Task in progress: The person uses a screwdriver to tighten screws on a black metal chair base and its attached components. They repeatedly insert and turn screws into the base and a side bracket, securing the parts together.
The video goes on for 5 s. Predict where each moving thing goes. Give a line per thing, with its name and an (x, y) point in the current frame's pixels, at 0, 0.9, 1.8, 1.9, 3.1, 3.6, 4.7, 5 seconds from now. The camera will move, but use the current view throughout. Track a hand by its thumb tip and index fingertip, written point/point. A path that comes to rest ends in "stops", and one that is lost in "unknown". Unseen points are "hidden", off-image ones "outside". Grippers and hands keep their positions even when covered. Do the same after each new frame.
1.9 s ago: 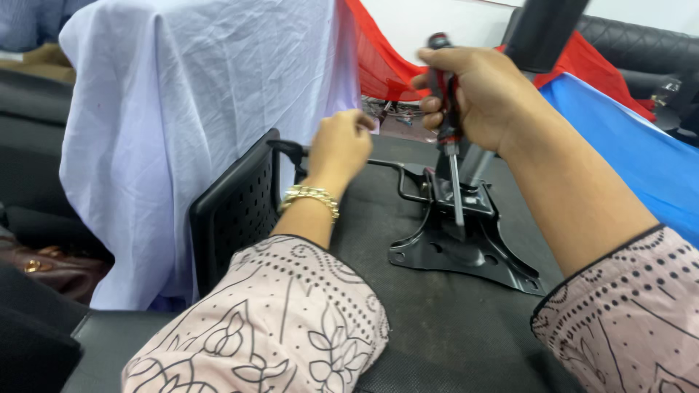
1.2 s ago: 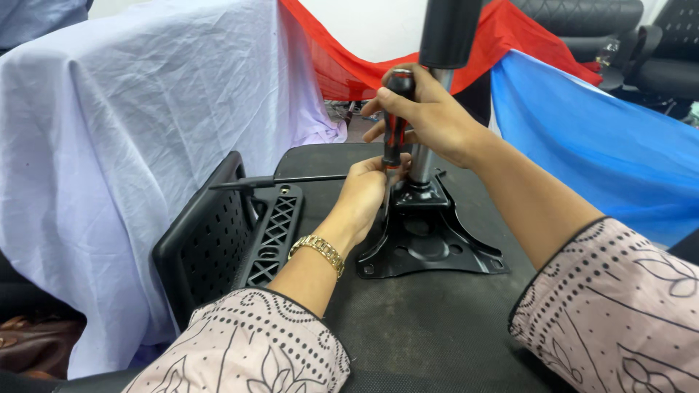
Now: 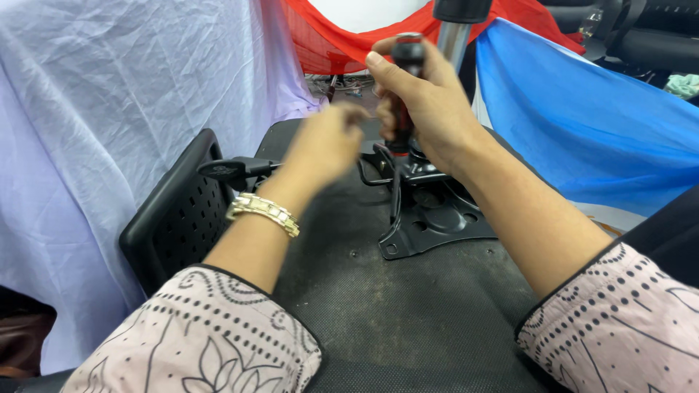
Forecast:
red and black screwdriver: (401, 126) (454, 151) (392, 59) (389, 65) (371, 69) (371, 81) (363, 83) (365, 86)
left hand: (357, 124)/(367, 109) (397, 196)/(400, 155) (367, 104)/(372, 99) (368, 94)/(376, 92) (362, 120)/(369, 107) (360, 131)/(368, 128) (356, 151)/(366, 136) (353, 130)/(363, 119)
right hand: (377, 56)/(386, 54) (426, 86)/(434, 96) outside/(374, 12) outside/(374, 20) (362, 22)/(382, 0) (364, 42)/(383, 24) (344, 55)/(368, 26) (353, 60)/(364, 26)

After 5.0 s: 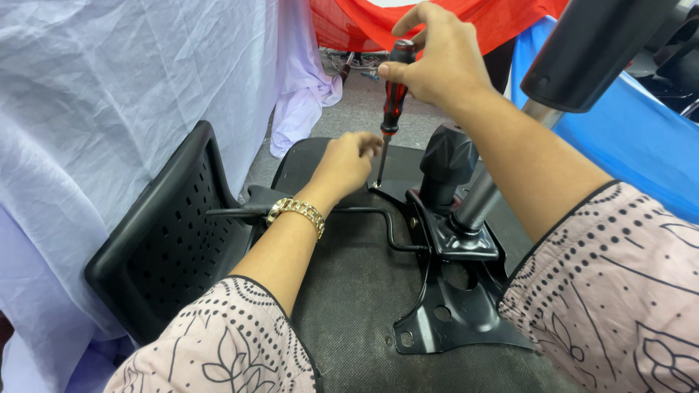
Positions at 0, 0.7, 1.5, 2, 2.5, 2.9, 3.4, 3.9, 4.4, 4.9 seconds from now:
red and black screwdriver: (392, 109) (390, 109) (389, 109) (390, 107) (395, 104) (397, 108) (388, 112) (377, 111) (393, 105) (397, 108)
left hand: (368, 153)/(382, 140) (365, 154)/(385, 132) (363, 158)/(382, 144) (365, 166)/(383, 154) (370, 172)/(383, 156) (369, 174)/(379, 159) (366, 176)/(378, 154) (361, 175)/(376, 157) (353, 175)/(374, 155) (352, 176)/(374, 151)
right hand: (384, 76)/(405, 35) (380, 68)/(405, 42) (381, 76)/(389, 48) (385, 76)/(392, 49) (384, 74)/(396, 43) (386, 76)/(400, 44) (388, 81)/(398, 49) (376, 79)/(387, 54) (386, 77)/(390, 48) (386, 81)/(391, 55)

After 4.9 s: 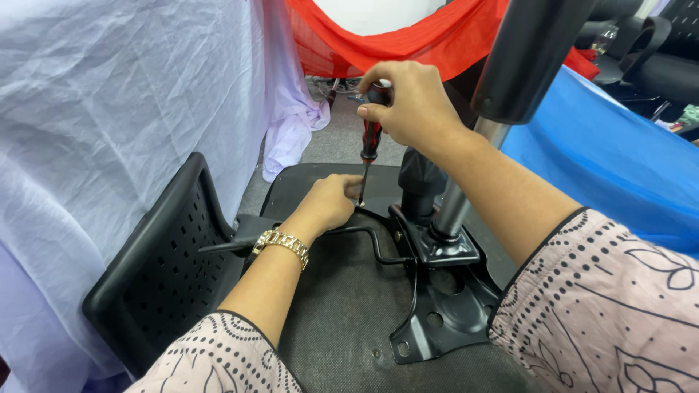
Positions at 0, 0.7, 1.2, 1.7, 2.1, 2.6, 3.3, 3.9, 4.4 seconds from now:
red and black screwdriver: (370, 142) (364, 142) (366, 142) (361, 142) (412, 177) (435, 311) (442, 368) stops
left hand: (340, 204)/(360, 178) (344, 207)/(362, 166) (346, 209)/(361, 169) (347, 202)/(362, 180) (329, 146)/(359, 126) (399, 212)/(431, 211) (688, 277)/outside outside outside/(693, 366)
right hand: (362, 115)/(366, 92) (359, 119)/(349, 91) (359, 115)/(359, 81) (352, 117)/(352, 72) (424, 180)/(472, 157) (489, 304)/(511, 286) (662, 308)/(691, 295) outside outside

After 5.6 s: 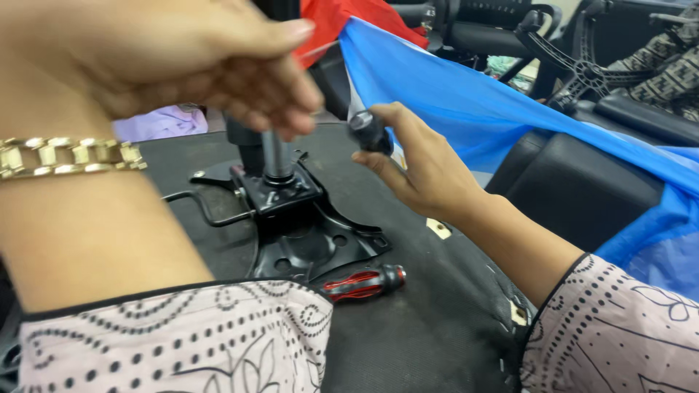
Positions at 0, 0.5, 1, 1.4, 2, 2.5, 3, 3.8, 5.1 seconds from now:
black-handled screwdriver: (369, 133) (180, 148) (130, 50) (171, 94) (189, 96) (184, 100) (182, 103) (168, 102) (181, 96)
left hand: (311, 32)/(311, 102) (91, 137)/(110, 156) (133, 90)/(134, 89) (204, 153)/(203, 138) (211, 165)/(210, 159) (213, 166)/(213, 170) (204, 179)/(213, 167) (200, 180)/(212, 168) (212, 198)/(211, 170)
right hand: (363, 157)/(373, 112) (192, 161)/(194, 114) (146, 14)/(161, 31) (129, 64)/(171, 53) (150, 63)/(188, 24) (161, 82)/(160, 34) (141, 62)/(164, 36) (147, 83)/(128, 47) (167, 71)/(148, 28)

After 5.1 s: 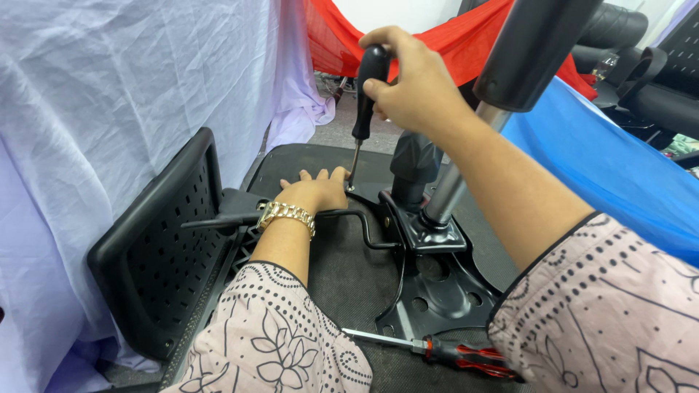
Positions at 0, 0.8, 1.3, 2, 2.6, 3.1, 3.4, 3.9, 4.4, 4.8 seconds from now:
right hand: (363, 88)/(365, 46) (355, 96)/(354, 56) (365, 87)/(367, 45) (335, 89)/(345, 52) (351, 94)/(352, 54) (354, 89)/(359, 47) (342, 93)/(355, 46) (340, 89)/(348, 46) (346, 91)/(354, 49) (352, 89)/(364, 47)

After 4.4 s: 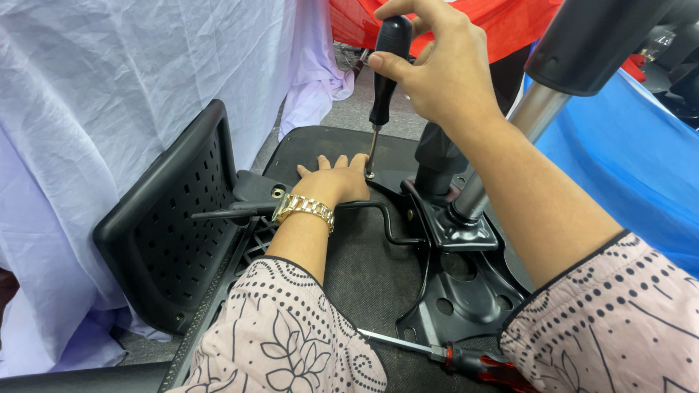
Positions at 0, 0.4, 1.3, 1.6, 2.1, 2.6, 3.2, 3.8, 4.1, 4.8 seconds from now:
black-handled screwdriver: (382, 96) (393, 98) (385, 97) (389, 98) (397, 100) (392, 99) (386, 101) (393, 100) (396, 99) (384, 100)
right hand: (377, 65)/(389, 17) (384, 63)/(402, 15) (379, 64)/(395, 16) (388, 70)/(390, 25) (404, 72)/(410, 27) (396, 70)/(401, 31) (389, 64)/(389, 27) (404, 64)/(387, 30) (392, 63)/(394, 27) (377, 74)/(381, 25)

